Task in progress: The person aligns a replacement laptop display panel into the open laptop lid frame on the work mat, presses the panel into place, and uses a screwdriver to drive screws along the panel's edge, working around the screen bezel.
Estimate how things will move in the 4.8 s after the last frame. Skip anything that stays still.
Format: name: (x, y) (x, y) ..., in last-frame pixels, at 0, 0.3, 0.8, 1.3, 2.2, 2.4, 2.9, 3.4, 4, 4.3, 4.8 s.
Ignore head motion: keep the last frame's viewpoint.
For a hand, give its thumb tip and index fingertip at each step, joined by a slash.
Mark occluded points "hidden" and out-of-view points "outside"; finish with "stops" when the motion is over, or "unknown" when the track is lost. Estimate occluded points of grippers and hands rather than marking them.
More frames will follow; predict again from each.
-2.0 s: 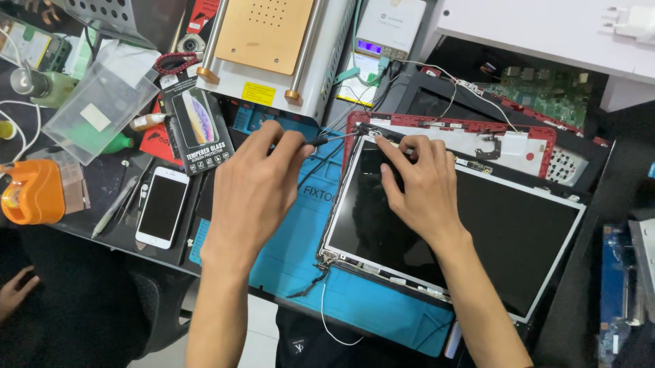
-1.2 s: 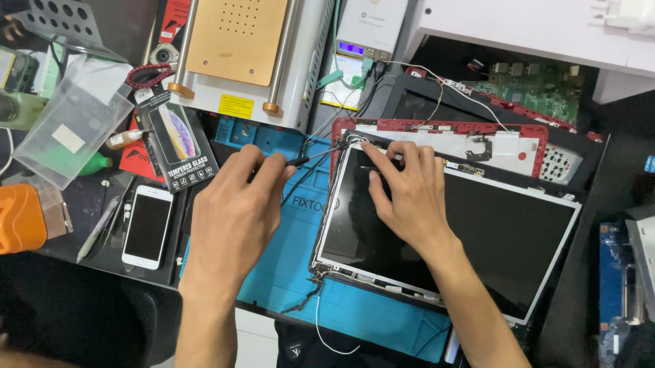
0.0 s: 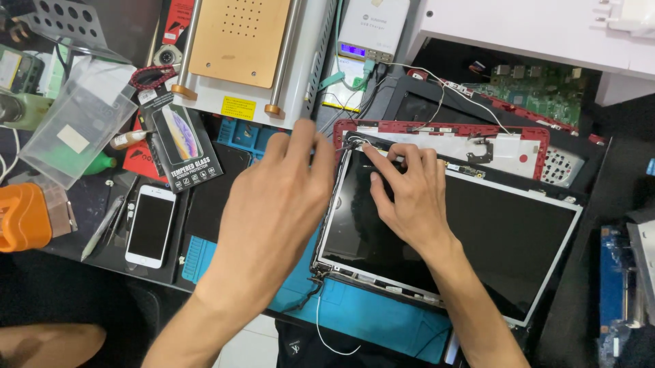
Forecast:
black-handled screwdriver: hidden hidden hidden (309, 147) (308, 159) (302, 176) (308, 193) (315, 195) (324, 194) stops
left hand: (303, 179)/(307, 153) (325, 163)/(327, 140) (315, 162)/(318, 143) (304, 157)/(285, 155) (295, 165)/(274, 173) (279, 179)/(272, 179) (281, 195)/(279, 194) (293, 200)/(291, 193) (304, 199)/(300, 193) stops
right hand: (375, 177)/(365, 145) (376, 178)/(368, 148) (378, 178)/(368, 147) (375, 176)/(370, 147) (378, 170)/(382, 146) (383, 172)/(383, 163) (383, 182)/(383, 173) (383, 189)/(381, 179) (373, 198)/(374, 180) (375, 194)/(372, 183) (384, 184)/(384, 177)

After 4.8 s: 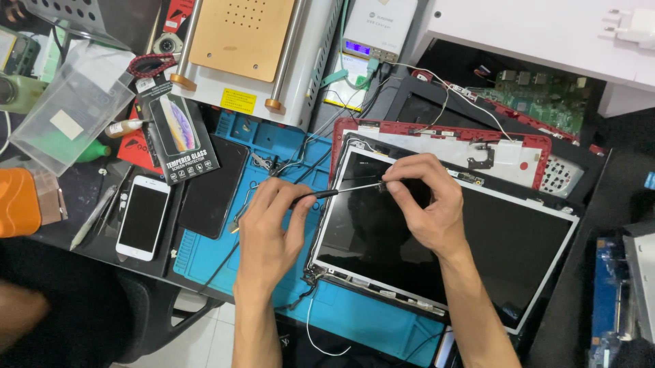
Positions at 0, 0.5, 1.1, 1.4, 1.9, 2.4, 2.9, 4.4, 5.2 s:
black-handled screwdriver: (332, 192) (328, 196) (335, 194) (345, 193) (350, 194) (297, 163) (315, 156) hidden hidden
left hand: (312, 197)/(306, 192) (306, 201)/(301, 199) (312, 199)/(308, 196) (320, 198)/(317, 195) (328, 201)/(324, 197) (274, 171)/(267, 162) (301, 167)/(287, 165) (333, 184)/(342, 163) (336, 185)/(346, 163)
right hand: (389, 185)/(390, 178) (416, 171)/(424, 163) (426, 169)/(429, 164) (439, 172)/(439, 165) (443, 170)/(450, 146) (372, 189)/(370, 160) (365, 190)/(359, 159) (367, 188)/(365, 160) (368, 188)/(366, 159)

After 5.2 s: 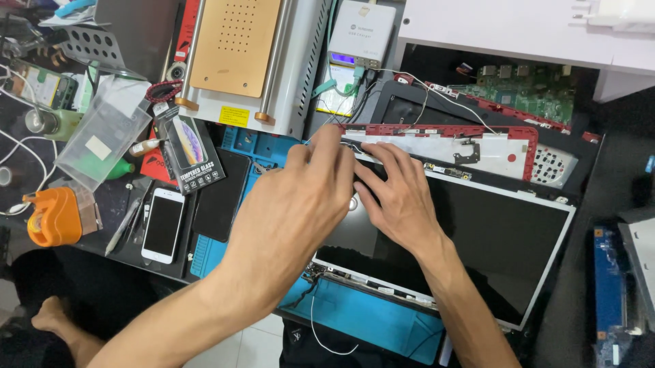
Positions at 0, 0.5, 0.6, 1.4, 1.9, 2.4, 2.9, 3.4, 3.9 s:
black-handled screwdriver: hidden hidden hidden hidden hidden hidden hidden (261, 163) (289, 176)
left hand: (313, 187)/(320, 165) (326, 183)/(332, 161) (322, 181)/(324, 157) (320, 180)/(323, 157) (323, 172)/(320, 154) (322, 174)/(323, 156) (315, 175)/(319, 154) (248, 176)/(240, 179) (276, 187)/(270, 179)

